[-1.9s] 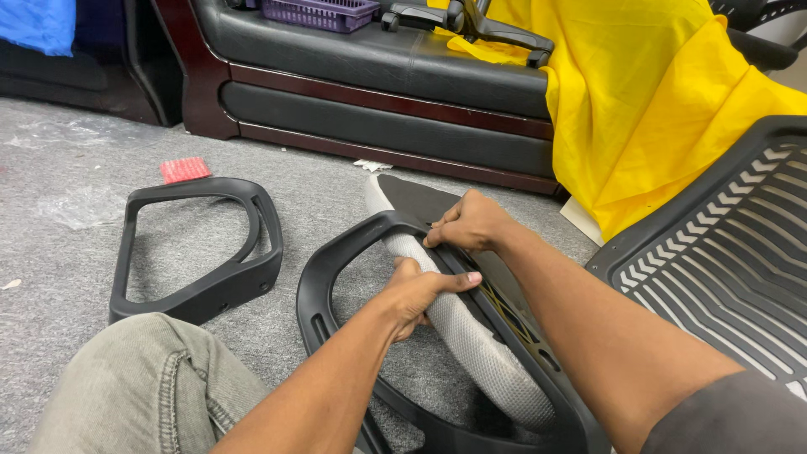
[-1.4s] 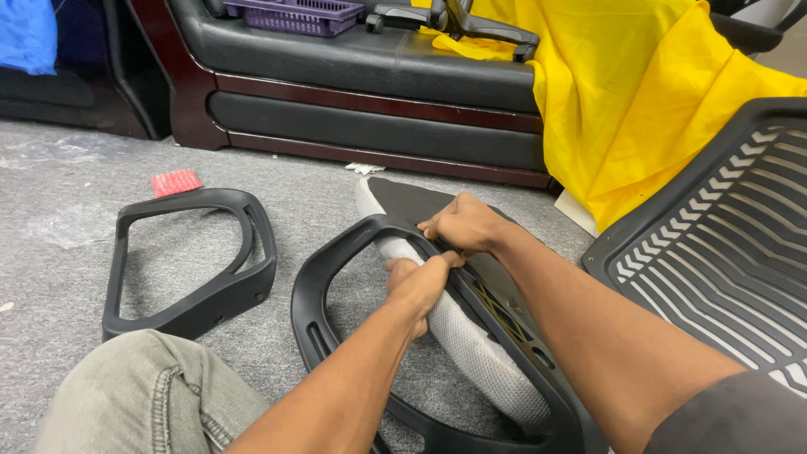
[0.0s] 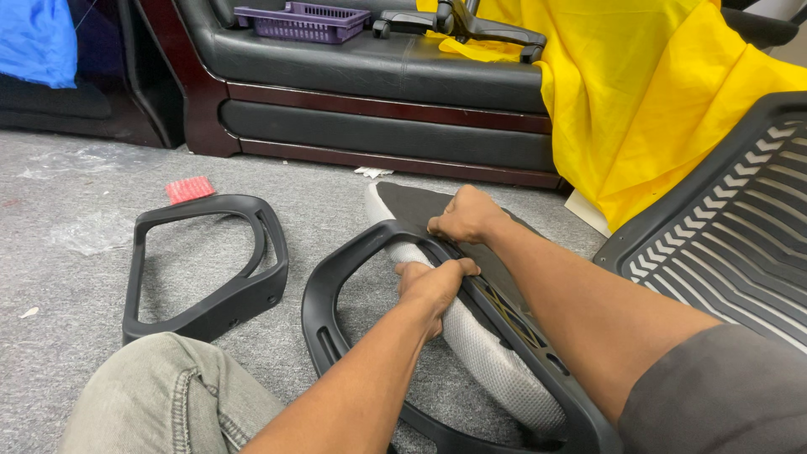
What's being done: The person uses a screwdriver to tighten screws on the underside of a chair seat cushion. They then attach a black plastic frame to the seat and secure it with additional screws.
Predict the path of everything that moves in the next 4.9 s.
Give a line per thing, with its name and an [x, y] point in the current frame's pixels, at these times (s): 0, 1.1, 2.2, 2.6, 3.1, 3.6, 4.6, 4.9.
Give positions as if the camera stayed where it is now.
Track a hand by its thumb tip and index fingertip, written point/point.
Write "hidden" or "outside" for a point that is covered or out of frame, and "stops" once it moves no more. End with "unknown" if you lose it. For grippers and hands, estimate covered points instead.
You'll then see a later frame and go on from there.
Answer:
grey seat cushion with black underside: [479, 296] [510, 288] [508, 293] [512, 291] [510, 292] [515, 298] [520, 304] [520, 305]
black plastic armrest frame: [416, 322] [427, 329] [422, 340] [428, 341] stops
black-handled screwdriver: hidden hidden hidden outside [688, 303] [590, 248] [505, 179] [494, 172]
left hand: [475, 270]/[413, 276] [465, 266]/[400, 274] [465, 268]/[434, 278] [468, 267]/[441, 277] [466, 267]/[416, 275] [466, 272]/[388, 278] [471, 274]/[404, 283] [471, 273]/[408, 281]
right hand: [433, 229]/[448, 237] [627, 284]/[622, 290] outside outside [726, 322]/[730, 316] [617, 246]/[636, 224] [526, 164]/[564, 124] [516, 159]/[542, 109]

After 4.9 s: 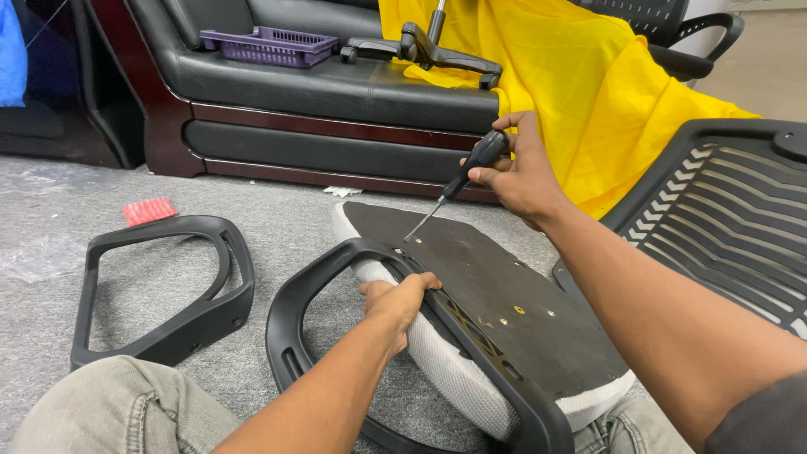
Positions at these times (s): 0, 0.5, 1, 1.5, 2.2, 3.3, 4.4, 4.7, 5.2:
black-handled screwdriver: [455, 185] [444, 189] [434, 186] [433, 185] [438, 188] [431, 184] [439, 188] [440, 190] [433, 189]
left hand: [436, 280]/[378, 290] [436, 283]/[377, 292] [434, 286]/[361, 294] stops
right hand: [474, 173]/[496, 129] [461, 176]/[476, 129] [443, 169]/[461, 123] [435, 159]/[450, 130] [438, 161]/[456, 145] [431, 154]/[451, 147] [445, 153]/[453, 147] [444, 153]/[469, 158] [439, 154]/[451, 144]

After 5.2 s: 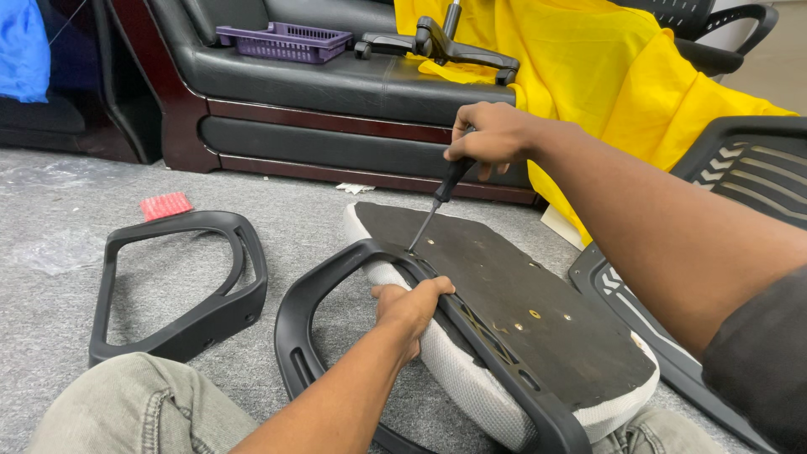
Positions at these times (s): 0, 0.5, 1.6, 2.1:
right hand: [451, 155]/[463, 145] [447, 148]/[464, 147] [458, 155]/[482, 160] [455, 155]/[473, 157]

